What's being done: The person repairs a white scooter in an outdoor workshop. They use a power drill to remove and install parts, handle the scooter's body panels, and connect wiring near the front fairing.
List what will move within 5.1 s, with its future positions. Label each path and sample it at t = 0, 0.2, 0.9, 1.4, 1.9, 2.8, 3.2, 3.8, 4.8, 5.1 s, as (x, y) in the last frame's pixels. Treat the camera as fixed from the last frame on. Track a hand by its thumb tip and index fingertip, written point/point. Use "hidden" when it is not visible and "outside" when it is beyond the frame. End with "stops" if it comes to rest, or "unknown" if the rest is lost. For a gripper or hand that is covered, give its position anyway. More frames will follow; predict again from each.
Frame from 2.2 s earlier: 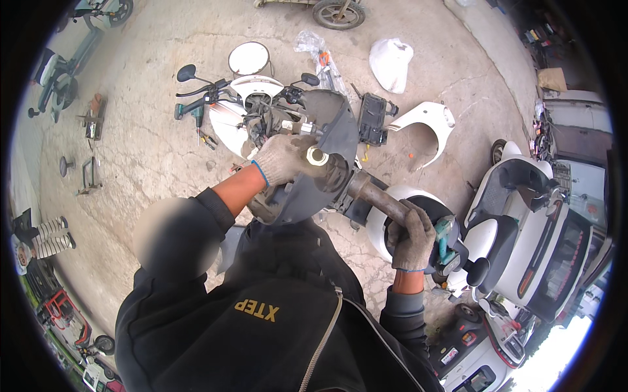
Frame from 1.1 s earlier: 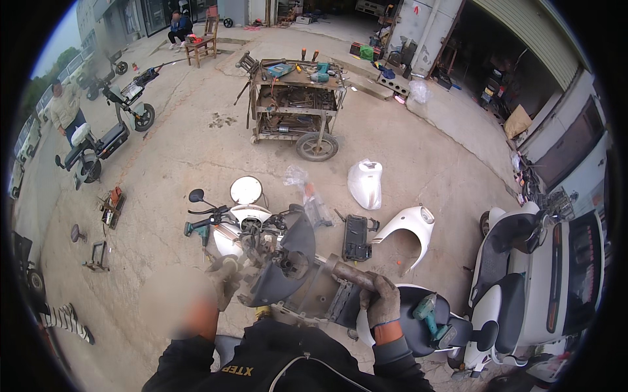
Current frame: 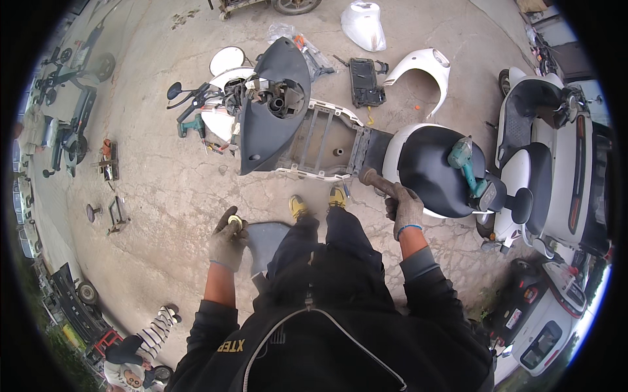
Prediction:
long rusty socket: (379, 182) (358, 173) (331, 158) (331, 160) (331, 160) (331, 160) (331, 160) (331, 160) hidden hidden
brass-colored nut: (234, 222) (246, 234) (296, 218) (331, 187) (358, 163) (358, 161) (358, 161) (358, 161) (358, 161) hidden
small metal washer: hidden hidden hidden hidden hidden (342, 163) (363, 150) (363, 152) (363, 152) hidden
left hand: (235, 221)/(234, 208) (244, 236)/(243, 226) (293, 224)/(291, 218) (317, 200)/(316, 188) (323, 185)/(321, 181) (338, 156)/(344, 162) (324, 160)/(327, 166) (293, 200)/(290, 203) (252, 282)/(255, 282) (184, 267)/(185, 265)
right hand: (397, 183)/(394, 187) (364, 173)/(365, 176) (324, 167)/(330, 164) (320, 193)/(318, 192) (358, 166)/(358, 167) (340, 168)/(338, 166) (360, 153)/(363, 151) (369, 219)/(374, 219) (394, 174)/(401, 163) (386, 208)/(394, 199)

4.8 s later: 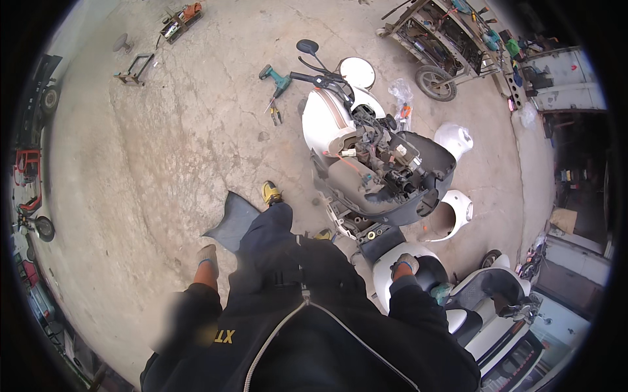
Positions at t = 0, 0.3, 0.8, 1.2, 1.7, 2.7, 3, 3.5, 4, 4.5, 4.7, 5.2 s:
left hand: (211, 249)/(212, 249) (171, 190)/(172, 187) (159, 229)/(157, 233) (147, 120)/(147, 118) (160, 71)/(161, 67) (150, 108)/(149, 106) (155, 97)/(152, 97) (171, 74)/(169, 75) (157, 88)/(158, 92) (159, 87)/(159, 90) (163, 82)/(162, 86) (165, 78)/(163, 93)
right hand: (390, 267)/(399, 263) (369, 284)/(377, 283) (333, 267)/(338, 269) (283, 259)/(284, 263) (169, 260)/(176, 266) (209, 276)/(218, 278) (214, 269)/(221, 272) (196, 256)/(204, 261) (221, 250)/(229, 253) (229, 253)/(237, 256) (221, 256)/(229, 259) (213, 255)/(223, 258)

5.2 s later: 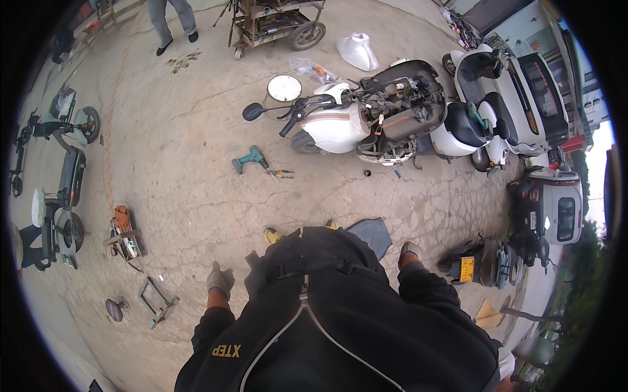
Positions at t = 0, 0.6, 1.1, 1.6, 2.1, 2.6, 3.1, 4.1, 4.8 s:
left hand: (212, 261)/(228, 268) (218, 276)/(220, 278) (221, 288)/(220, 288) (199, 278)/(200, 279) (170, 244)/(171, 244) (115, 133)/(117, 133) (151, 123)/(149, 126) outside (250, 71)/(252, 84)
right hand: (401, 259)/(404, 253) (403, 248)/(405, 247) (388, 219)/(390, 218) (320, 149)/(323, 151) (312, 139)/(315, 141) (287, 136)/(292, 137) (284, 120)/(289, 123) (331, 24)/(336, 31) outside

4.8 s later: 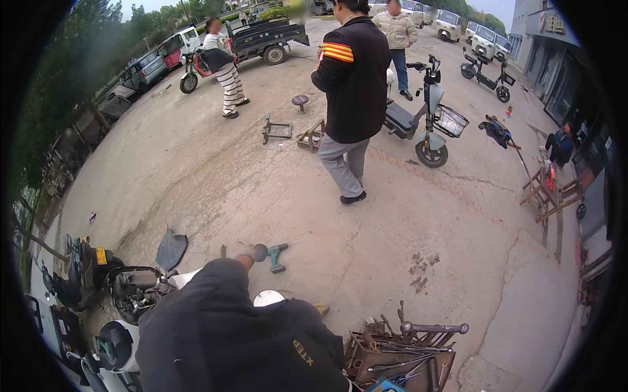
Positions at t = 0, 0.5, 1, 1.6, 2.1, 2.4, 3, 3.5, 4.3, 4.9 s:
silver combination wrench: outside outside outside outside outside outside outside (432, 389) outside outside
left hand: (258, 255)/(250, 248) (238, 273)/(233, 273) (229, 319)/(218, 319) (218, 314)/(211, 313) (224, 302)/(217, 300) (220, 302)/(215, 301) (223, 267)/(218, 270) (249, 261)/(243, 259) (296, 248)/(287, 247) (283, 264)/(275, 261)
right hand: (431, 361)/(433, 362) (422, 353)/(423, 354) (425, 369)/(426, 371) outside outside outside outside (420, 386)/(420, 387) outside outside

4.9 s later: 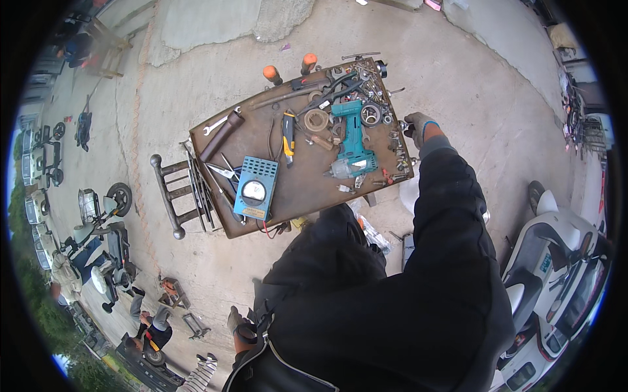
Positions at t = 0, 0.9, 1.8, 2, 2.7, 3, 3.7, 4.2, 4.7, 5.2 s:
silver combination wrench: (405, 126) hidden (140, 115) hidden hidden hidden hidden hidden hidden hidden
left hand: (237, 313)/(243, 316) (264, 307)/(266, 311) (348, 320)/(356, 316) (326, 329)/(333, 324) (317, 314)/(330, 306) (293, 318)/(305, 311) (212, 317)/(221, 312) (218, 328)/(227, 319) (209, 277)/(208, 260) (237, 346)/(241, 335)
right hand: (405, 116)/(404, 119) (457, 50)/(457, 50) (140, 110)/(135, 116) (117, 150)/(114, 155) (120, 180)/(118, 182) (117, 195)/(116, 197) (91, 190)/(90, 193) (95, 255)/(96, 255) (128, 324)/(128, 324) (162, 357)/(163, 358)

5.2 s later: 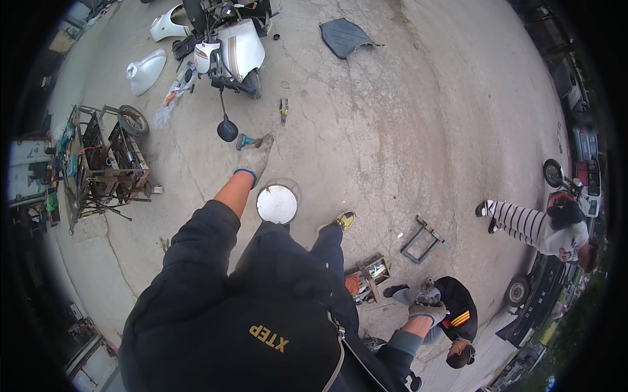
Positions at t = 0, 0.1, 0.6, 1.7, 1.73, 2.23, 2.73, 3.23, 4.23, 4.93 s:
silver combination wrench: hidden hidden hidden (473, 62) (467, 53) (407, 12) outside (309, 9) (267, 63) (252, 21)
bunch of small silver wrenches: hidden hidden hidden hidden hidden (403, 18) (360, 6) (308, 20) (275, 86) (275, 80)
left hand: (267, 138)/(265, 142) (248, 148)/(245, 155) (227, 251)/(237, 256) (270, 164)/(281, 169) (274, 169)/(285, 173) (324, 201)/(333, 200) (302, 42)/(292, 51) (314, 22)/(312, 23) (279, 93)/(270, 98) (250, 75)/(242, 88)
right hand: (440, 300)/(439, 298) (450, 275)/(449, 272) (479, 196)/(480, 196) (468, 59)/(469, 59) (463, 52)/(464, 51) (400, 6)/(400, 6) outside/(348, 1) (302, 10)/(299, 20) (270, 53)/(270, 55) (251, 17)/(248, 18)

